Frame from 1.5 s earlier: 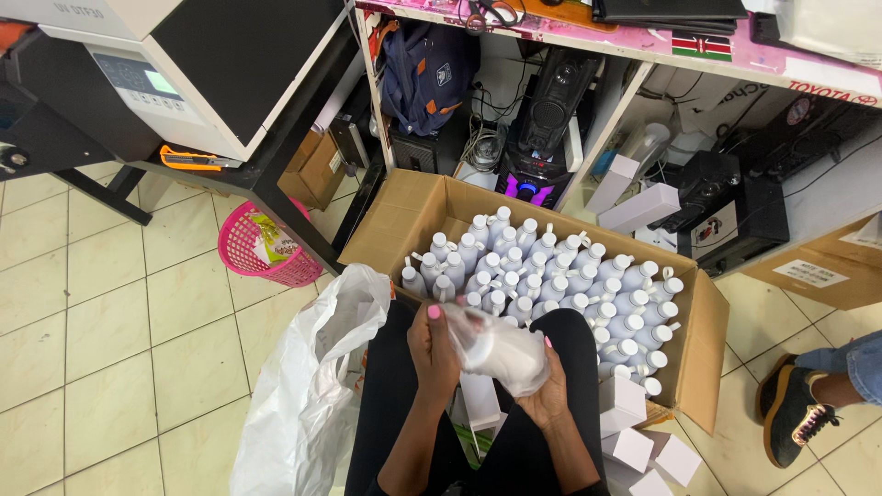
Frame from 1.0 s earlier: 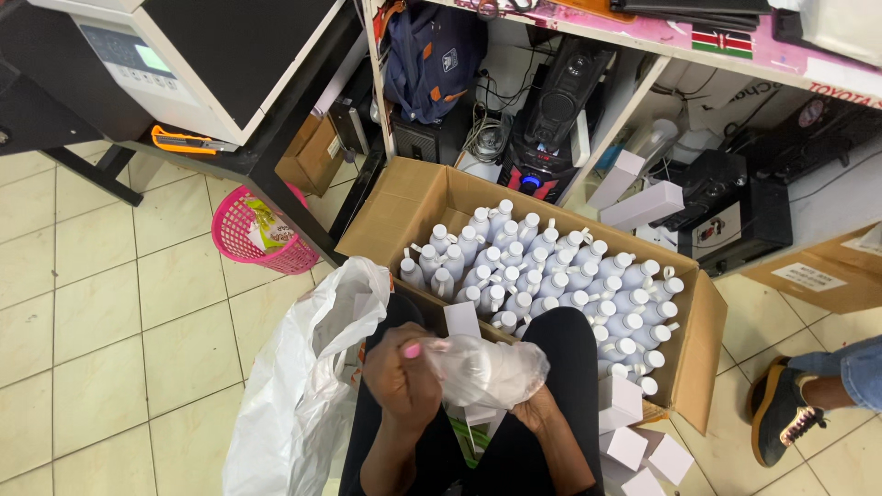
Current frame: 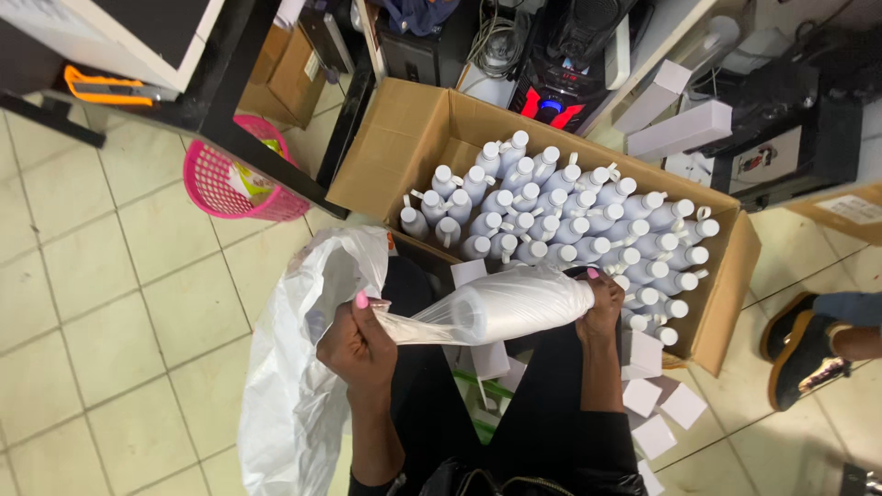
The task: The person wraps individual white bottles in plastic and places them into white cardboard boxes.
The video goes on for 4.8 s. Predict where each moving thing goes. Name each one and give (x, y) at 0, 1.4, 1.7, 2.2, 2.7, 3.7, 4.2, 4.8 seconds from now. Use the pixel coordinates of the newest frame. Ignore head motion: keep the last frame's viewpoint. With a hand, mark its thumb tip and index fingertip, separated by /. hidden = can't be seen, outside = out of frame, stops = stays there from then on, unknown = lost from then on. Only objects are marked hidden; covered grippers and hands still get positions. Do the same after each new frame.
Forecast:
white bottle: (521, 303) (518, 301) (524, 322) (536, 300) (528, 305) (535, 174) (465, 135) (457, 151)
clear plastic sleeve: (475, 313) (499, 316) (502, 351) (499, 360) (471, 363) (488, 295) (486, 282) (483, 265)
left hand: (357, 293)/(381, 310) (437, 365)/(443, 352) (525, 297)/(510, 262) (548, 324)/(539, 325) (540, 361)/(541, 353) (489, 290)/(479, 283) (505, 309)/(501, 309) (486, 254)/(490, 261)
right hand: (585, 282)/(583, 295) (580, 252)/(583, 259) (546, 258)/(548, 261) (540, 257)/(545, 265) (547, 257)/(557, 271) (579, 189)/(588, 204) (477, 154)/(483, 139) (453, 189)/(445, 179)

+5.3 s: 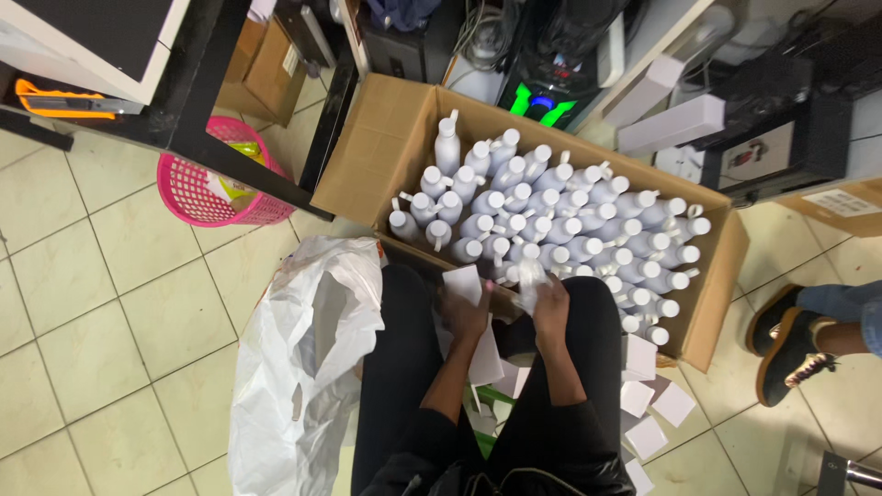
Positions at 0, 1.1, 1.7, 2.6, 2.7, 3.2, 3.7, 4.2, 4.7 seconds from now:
clear plastic sleeve: (531, 285) (479, 355) (491, 344) (515, 320) (517, 316) (481, 356) hidden hidden hidden
white cardboard bottle box: (471, 324) (433, 291) (456, 294) (475, 308) (471, 301) (462, 327) (481, 317) (475, 327) (466, 340)
left hand: (489, 280)/(447, 282) (429, 292)/(431, 284) (450, 289)/(458, 292) (471, 298)/(466, 299) (467, 295)/(459, 298) (451, 295)/(460, 298) (469, 300)/(469, 297) (462, 296)/(460, 294) (437, 289)/(463, 287)
right hand: (539, 280)/(548, 269) (491, 350)/(481, 336) (493, 339)/(511, 337) (508, 337)/(529, 320) (511, 332)/(543, 313) (489, 384)/(491, 319) (488, 339)/(511, 312) (483, 374)/(500, 309) (471, 372)/(516, 323)

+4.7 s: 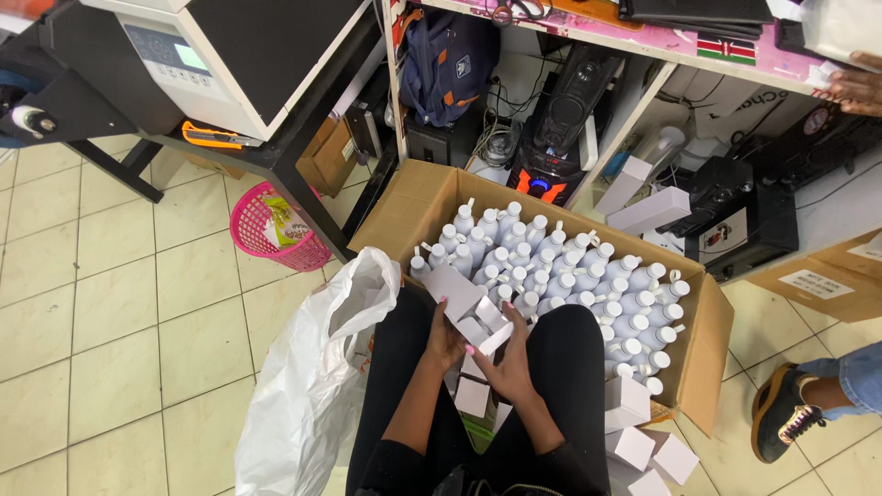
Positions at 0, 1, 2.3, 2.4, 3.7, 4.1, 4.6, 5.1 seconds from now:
white cardboard bottle box: (464, 306) (458, 286) (702, 293) (679, 311) (639, 314) stops
white plastic carrier bag: (313, 376) (313, 376) (313, 376) (313, 376) (336, 390) (345, 388) (352, 370) (344, 365)
left hand: (444, 295)/(466, 304) (461, 285)/(446, 290) (464, 307)/(456, 308) (470, 313)/(455, 309) (408, 426)/(405, 433) (384, 366)/(366, 357) (388, 374)/(378, 352) (402, 380)/(371, 362)
right hand: (468, 347)/(506, 306) (469, 337)/(516, 300) (628, 333)/(692, 354) (623, 343)/(683, 369) (421, 398)/(418, 365) (410, 411)/(397, 412) (415, 406)/(401, 398) (411, 397)/(396, 389)

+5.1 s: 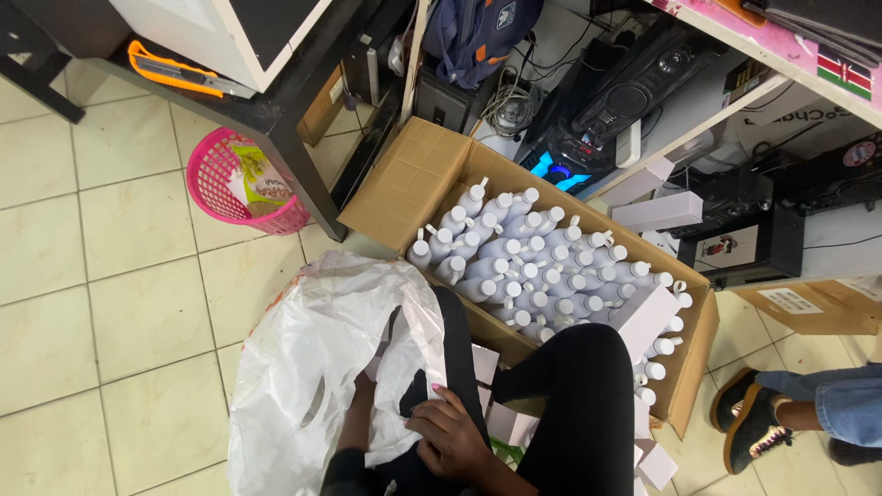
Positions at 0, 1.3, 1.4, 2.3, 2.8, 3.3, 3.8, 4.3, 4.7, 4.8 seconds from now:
white plastic carrier bag: (331, 369) (358, 448) stops
white cardboard bottle box: hidden (535, 367) (520, 370) (507, 322) (482, 319) (472, 313) stops
left hand: (388, 375)/(353, 353) (486, 348)/(507, 340) (492, 354)/(510, 351) (508, 327)/(508, 326) (488, 323)/(485, 315) (494, 326)/(473, 311) (495, 328)/(472, 310) stops
right hand: (422, 433)/(407, 425) (595, 350)/(550, 331) (573, 350)/(537, 334) (501, 365)/(541, 334) (536, 352)/(541, 337) (517, 366)/(537, 333) (510, 365)/(523, 334) (512, 364)/(522, 343) stops

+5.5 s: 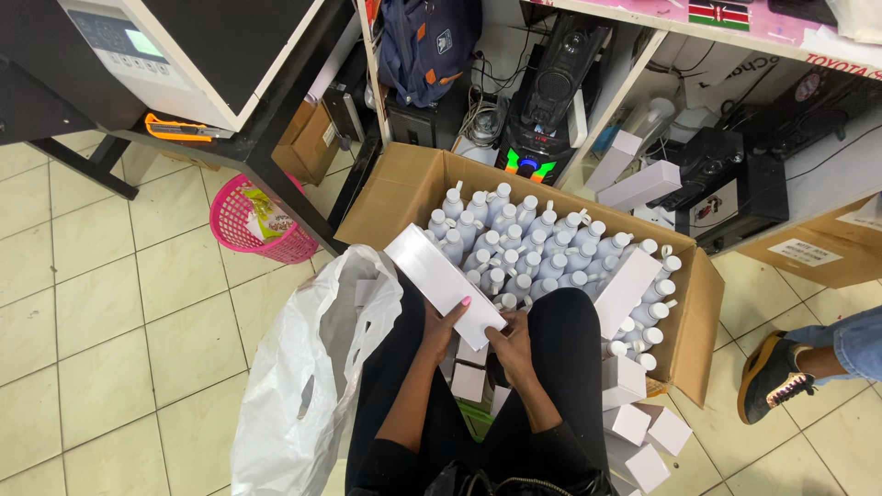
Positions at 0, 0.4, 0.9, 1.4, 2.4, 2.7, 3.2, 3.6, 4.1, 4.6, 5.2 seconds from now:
white cardboard bottle box: (444, 284) (443, 283) (435, 287) (438, 288) (439, 291) (429, 287) (432, 284) (441, 286) (432, 285) (424, 284) (436, 281)
left hand: (474, 299)/(444, 281) (476, 302)/(441, 281) (443, 280)/(425, 281) (439, 280)/(440, 286) (437, 286)/(424, 279) (431, 287)/(422, 285) (434, 281)/(419, 277) (450, 289)/(424, 277) (432, 281)/(436, 281) (409, 280)/(423, 281) (432, 286)/(429, 272)
right hand: (488, 328)/(500, 316) (487, 330)/(500, 318) (460, 343)/(487, 309) (456, 346)/(488, 325) (461, 344)/(480, 345) (469, 337)/(481, 331) (474, 336)/(487, 326) (478, 340)/(489, 330) (475, 336)/(490, 318) (476, 355)/(480, 315) (459, 339)/(478, 325)

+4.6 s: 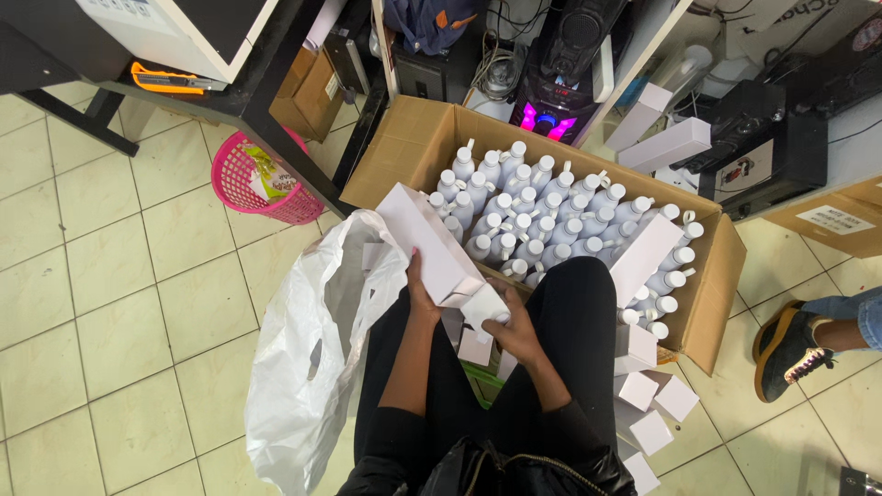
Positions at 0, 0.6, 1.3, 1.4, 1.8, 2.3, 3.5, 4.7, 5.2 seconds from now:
white cardboard bottle box: (430, 247) (441, 241) (435, 237) (435, 237) (462, 225) (471, 233) (275, 140) (528, 184) (528, 184)
white bottle: hidden hidden hidden hidden hidden hidden (457, 286) (465, 262) (458, 275)
clear plastic sleeve: hidden hidden (498, 278) (504, 275) hidden hidden (446, 274) (454, 243) (348, 205)
left hand: (413, 243)/(429, 243) (437, 249)/(435, 234) (426, 251)/(420, 234) (428, 252)/(422, 234) (486, 280)/(410, 230) (502, 293)/(451, 231) (351, 194)/(273, 165) (409, 197)/(428, 208) (333, 214)/(302, 198)
right hand: (481, 320)/(487, 280) (465, 303)/(485, 290) (507, 279)/(511, 271) (512, 276)/(520, 283) (505, 273)/(487, 270) (501, 286)/(485, 268) (483, 339)/(478, 300) (469, 316)/(483, 281) (483, 301)/(490, 283)

